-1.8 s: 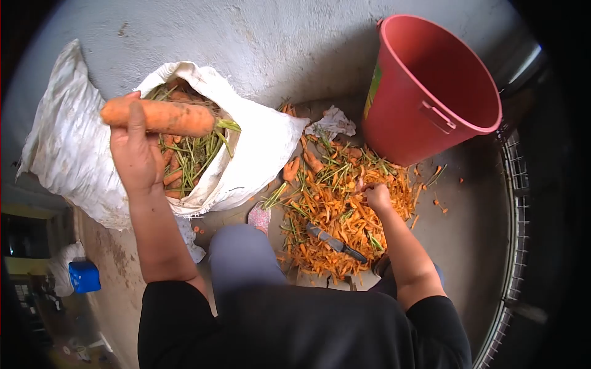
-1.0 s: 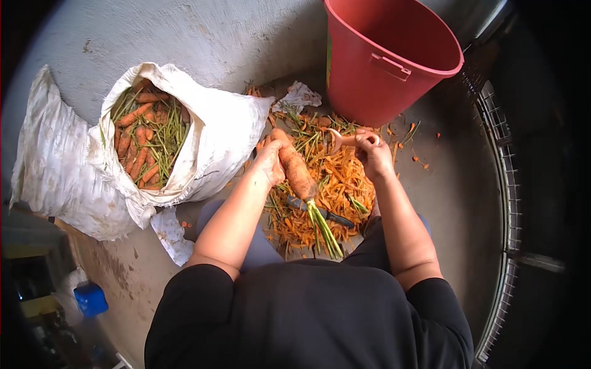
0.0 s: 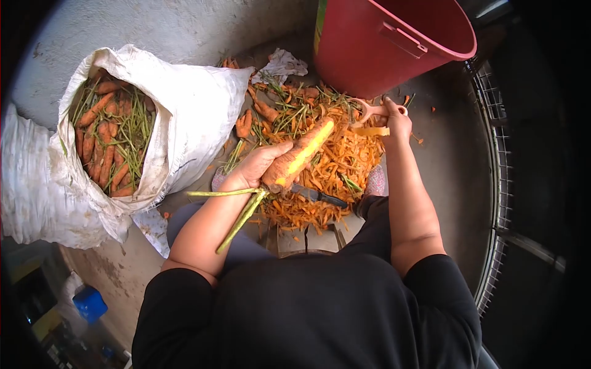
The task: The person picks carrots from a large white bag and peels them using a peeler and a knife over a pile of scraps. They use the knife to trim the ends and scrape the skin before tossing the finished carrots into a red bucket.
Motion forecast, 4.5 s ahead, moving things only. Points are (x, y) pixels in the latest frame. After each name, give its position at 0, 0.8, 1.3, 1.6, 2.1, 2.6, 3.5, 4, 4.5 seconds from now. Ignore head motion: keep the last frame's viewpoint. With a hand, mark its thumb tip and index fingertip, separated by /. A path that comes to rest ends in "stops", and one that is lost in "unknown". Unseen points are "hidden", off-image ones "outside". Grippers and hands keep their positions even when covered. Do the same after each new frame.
large carrot: (299, 155) (299, 152) (304, 152) (310, 157) (308, 155) (307, 160) (303, 158) (312, 169) (313, 170)
pale pink Y-shaped peeler: (371, 111) (328, 135) (336, 132) (380, 108) (322, 150) (321, 158) (350, 117) (371, 122) (368, 122)
left hand: (289, 140)/(308, 150) (289, 139)/(307, 150) (295, 142)/(312, 147) (297, 146)/(313, 155) (296, 143)/(310, 151) (296, 143)/(311, 154) (296, 145)/(309, 153) (304, 155)/(316, 167) (304, 154)/(316, 167)
right hand: (385, 98)/(389, 106) (340, 106)/(343, 112) (348, 106)/(348, 111) (394, 94)/(396, 98) (329, 119)/(333, 126) (327, 119)/(329, 126) (370, 93)/(371, 101) (391, 105)/(391, 109) (387, 100)/(388, 105)

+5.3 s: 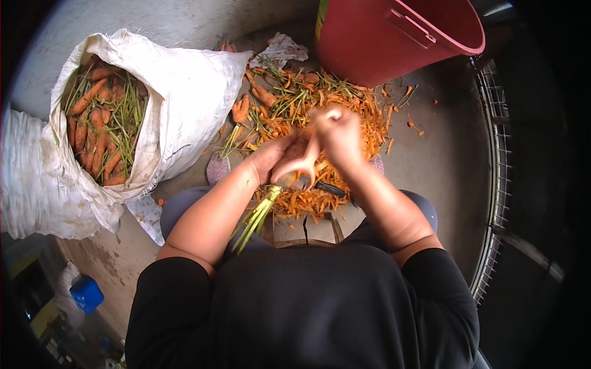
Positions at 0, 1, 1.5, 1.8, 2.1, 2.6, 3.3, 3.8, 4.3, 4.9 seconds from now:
pale pink Y-shaped peeler: (307, 159) (343, 100) (311, 146) (352, 115) (302, 164) (302, 162) (353, 115) (331, 127) (316, 148) (316, 147)
left hand: (298, 130)/(314, 141) (292, 128)/(307, 143) (291, 134)/(307, 144) (296, 140)/(310, 153) (296, 136)/(309, 146) (293, 133)/(309, 145) (294, 138)/(309, 151) (294, 137)/(309, 151) (292, 133)/(305, 148) (292, 131)/(304, 148)
right hand: (316, 112)/(318, 121) (381, 79)/(374, 82) (313, 113)/(330, 126) (367, 99)/(370, 104) (312, 130)/(323, 128) (317, 123)/(323, 124) (367, 97)/(367, 102) (346, 104)/(345, 108) (324, 117)/(324, 121) (326, 115)/(325, 116)

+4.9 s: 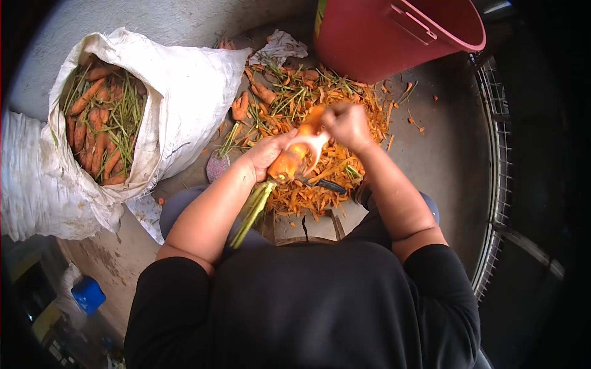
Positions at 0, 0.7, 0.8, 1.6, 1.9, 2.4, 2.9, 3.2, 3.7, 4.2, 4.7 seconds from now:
large carrot: (298, 148) (301, 147) (299, 150) (299, 148) (298, 147) (298, 145) (286, 139) (270, 129) (261, 121) (269, 115) (306, 136)
pale pink Y-shaped peeler: (318, 143) (358, 103) (343, 118) (355, 109) (308, 162) (313, 156) (361, 119) (372, 112) stops
broad knife with black handle: (319, 183) (319, 183) (319, 183) (319, 183) (319, 183) (319, 183) (319, 183) (319, 183) (303, 160) (299, 148) (413, 119)
left hand: (293, 128)/(304, 145) (296, 136)/(309, 151) (294, 135)/(307, 150) (292, 134)/(305, 153) (293, 130)/(308, 148) (292, 131)/(304, 145) (279, 128)/(291, 146) (258, 122)/(274, 137) (266, 130)/(273, 123) (281, 134)/(276, 113) (300, 155)/(300, 131)
right hand: (326, 111)/(325, 112) (373, 91)/(374, 97) (356, 93)/(355, 98) (372, 89)/(372, 94) (317, 123)/(323, 126) (320, 121)/(322, 122) (370, 117)/(381, 113) (317, 184)/(320, 179) (323, 183)/(321, 173) (309, 164)/(314, 163) (340, 135)/(345, 120)

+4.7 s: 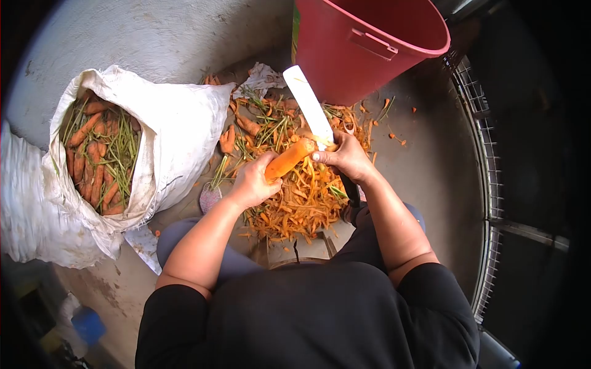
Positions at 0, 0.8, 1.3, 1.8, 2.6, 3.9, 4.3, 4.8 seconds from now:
large carrot: (284, 162) (286, 164) (284, 165) (280, 161) (278, 159) (281, 142) stops
broad knife with black handle: (321, 134) (324, 113) (321, 117) (330, 117) (304, 117) (291, 118) (282, 126) (296, 118)
left hand: (281, 180)/(278, 158) (279, 176)/(281, 153) (279, 178)/(279, 155) (271, 170)/(276, 147) (284, 154)/(285, 146) (283, 165)/(283, 159) (288, 168)/(287, 164) (281, 166)/(282, 154)
right hand: (311, 158)/(318, 144) (308, 171)/(321, 147) (304, 158)/(321, 153) (308, 168)/(323, 145) (301, 154)/(312, 150) (305, 166)/(305, 160) (304, 174)/(302, 166) (298, 155)/(306, 152)

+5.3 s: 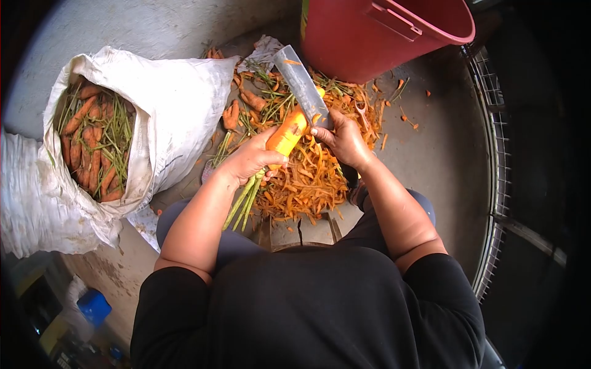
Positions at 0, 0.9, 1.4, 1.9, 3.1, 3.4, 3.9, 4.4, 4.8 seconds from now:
large carrot: (292, 129) (300, 141) (298, 138) (296, 132) (282, 125) (281, 126) (285, 138) (281, 152) (271, 151)
broad knife with black handle: (315, 109) (303, 127) (304, 123) (304, 122) (281, 136) (281, 129) (317, 125) (304, 126) (302, 135)
left hand: (288, 160)/(293, 132) (301, 172)/(302, 148) (303, 169)/(298, 150) (298, 165)/(298, 146) (272, 122)/(286, 125) (270, 120)/(284, 124) (297, 146)/(274, 111) (289, 163)/(285, 137) (276, 150)/(276, 138)
right hand: (309, 133)/(316, 124) (298, 158)/(316, 142) (294, 148)/(312, 144) (298, 138)/(308, 146) (286, 151)/(304, 148) (289, 155)/(301, 139) (310, 129)/(306, 131) (296, 149)/(302, 135) (297, 131)/(301, 152)

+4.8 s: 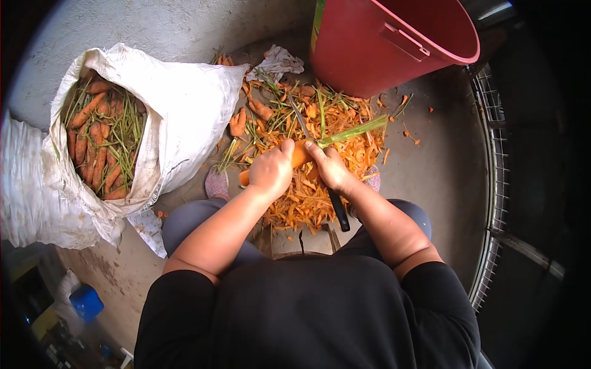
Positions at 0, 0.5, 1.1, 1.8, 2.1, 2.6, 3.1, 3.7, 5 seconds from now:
large carrot: (281, 161) (281, 163) (284, 165) (294, 167) (292, 169) (290, 169) (294, 154) (379, 91) hidden
broad knife with black handle: (311, 148) (321, 167) (328, 157) (320, 134) (308, 145) (315, 135) (340, 126) (332, 143) (295, 167)
left hand: (285, 161)/(286, 149) (286, 160)/(292, 146) (300, 177)/(299, 149) (310, 169)/(305, 135) (308, 170)/(297, 137) (310, 167)/(308, 136) (294, 150)/(302, 140) (385, 58)/(399, 58) (145, 101)/(130, 94)
right hand: (307, 144)/(309, 164) (315, 145)/(313, 165) (328, 131)/(320, 161) (308, 149)/(334, 147) (303, 147)/(320, 152) (304, 156)/(330, 145) (340, 120)/(345, 134) (349, 156)/(356, 162) (366, 135)/(373, 136)

